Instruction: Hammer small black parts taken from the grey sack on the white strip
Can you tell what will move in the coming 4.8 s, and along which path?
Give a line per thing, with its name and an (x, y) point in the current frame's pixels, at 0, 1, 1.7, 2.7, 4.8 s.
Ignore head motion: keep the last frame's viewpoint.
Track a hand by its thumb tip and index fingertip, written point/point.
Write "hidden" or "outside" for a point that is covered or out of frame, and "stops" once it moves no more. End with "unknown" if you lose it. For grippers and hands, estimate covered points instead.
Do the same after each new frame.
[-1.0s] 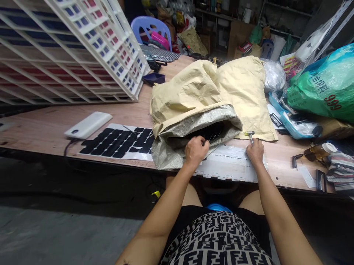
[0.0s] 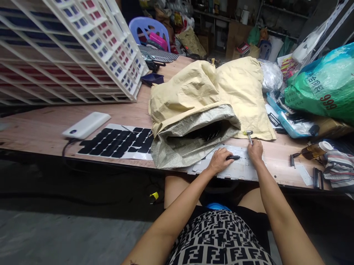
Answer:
small metal hammer with yellow tip: (251, 141) (243, 163) (249, 139) (250, 141) hidden
left hand: (233, 160)/(232, 157) (234, 159)/(234, 156) (234, 159)/(234, 156) (224, 191)/(227, 187) (231, 162)/(232, 158)
right hand: (252, 144)/(251, 142) (245, 171)/(242, 161) (251, 143)/(250, 137) (250, 144)/(250, 138) unknown

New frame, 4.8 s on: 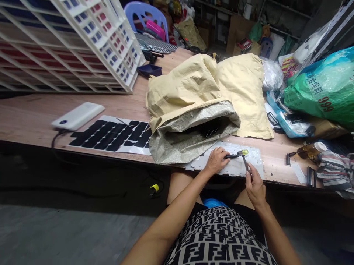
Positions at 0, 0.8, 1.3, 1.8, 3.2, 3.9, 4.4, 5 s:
small metal hammer with yellow tip: hidden (239, 162) (250, 140) (249, 141) (249, 141) (244, 161) (241, 161) (250, 141)
left hand: (229, 159)/(230, 156) (230, 158)/(230, 155) (231, 160)/(231, 157) (217, 185)/(218, 187) (231, 155)/(231, 153) stops

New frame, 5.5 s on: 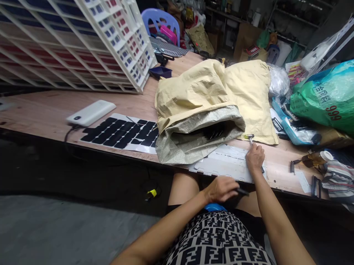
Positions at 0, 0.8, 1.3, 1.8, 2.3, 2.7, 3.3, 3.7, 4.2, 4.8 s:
small metal hammer with yellow tip: (252, 145) (251, 145) (252, 146) (252, 146) (245, 168) (242, 166) (252, 144) stops
small black plastic part: hidden hidden (225, 140) (230, 157) (232, 157) (231, 157) (232, 157) (238, 187) hidden hidden
left hand: (235, 191)/(237, 187) (227, 146)/(228, 146) (226, 142)/(225, 139) (232, 160)/(231, 156) (233, 160)/(233, 156) (233, 160)/(234, 156) (233, 159)/(233, 156) (235, 188)/(236, 183) unknown
right hand: (252, 149)/(253, 144) (252, 149)/(253, 144) (252, 150)/(253, 145) (254, 150)/(254, 144) (247, 175)/(245, 166) (243, 174)/(241, 164) (252, 149)/(252, 143) stops

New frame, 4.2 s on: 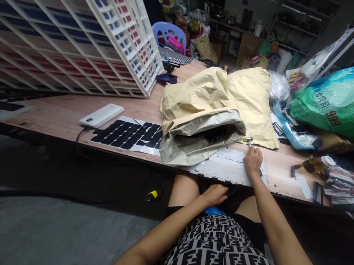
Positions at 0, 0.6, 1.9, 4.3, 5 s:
small metal hammer with yellow tip: (250, 148) (251, 148) (246, 166) (252, 147) (252, 148)
right hand: (251, 152)/(252, 147) (250, 153)/(252, 148) (248, 172)/(246, 164) (252, 152)/(254, 147) (252, 153)/(253, 148)

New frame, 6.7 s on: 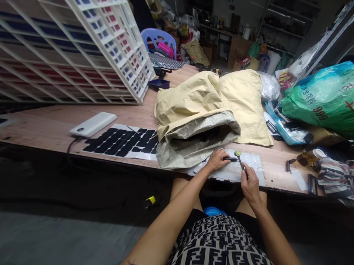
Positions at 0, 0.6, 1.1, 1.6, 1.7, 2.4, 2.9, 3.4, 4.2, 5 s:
small metal hammer with yellow tip: (242, 165) (248, 146) (247, 145) (247, 146) (247, 146) (247, 146) (250, 146) (242, 165) (247, 147) (246, 145)
small black plastic part: (230, 159) (231, 159) (233, 198) hidden hidden hidden hidden hidden hidden hidden
left hand: (230, 161)/(231, 158) (230, 161)/(230, 159) (229, 196)/(231, 192) (224, 195)/(225, 194) (228, 198)/(230, 197) (220, 137)/(218, 135) (230, 161)/(230, 158) (230, 161)/(230, 158) (230, 161)/(230, 158) (222, 193)/(222, 192)
right hand: (244, 171)/(241, 162) (249, 150)/(249, 145) (248, 150)/(248, 145) (247, 150)/(248, 146) (247, 150)/(248, 146) (247, 151)/(248, 146) (251, 151)/(250, 145) (244, 171)/(241, 164) (248, 151)/(247, 146) (247, 149)/(248, 145)

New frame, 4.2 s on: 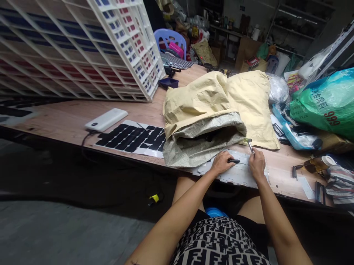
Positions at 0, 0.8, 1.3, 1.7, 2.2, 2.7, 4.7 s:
small metal hammer with yellow tip: (252, 150) (251, 148) (251, 148) (251, 148) (251, 150) (252, 167) (253, 150)
left hand: (235, 163)/(234, 160) (224, 195)/(224, 194) (228, 173)/(227, 176) (213, 140)/(210, 140) (235, 165)/(235, 161) (235, 165)/(235, 161) (218, 194)/(221, 196)
right hand: (254, 155)/(252, 149) (252, 152)/(253, 148) (251, 152)/(253, 148) (251, 153)/(253, 148) (252, 153)/(253, 148) (253, 172)/(252, 166) (254, 153)/(255, 149)

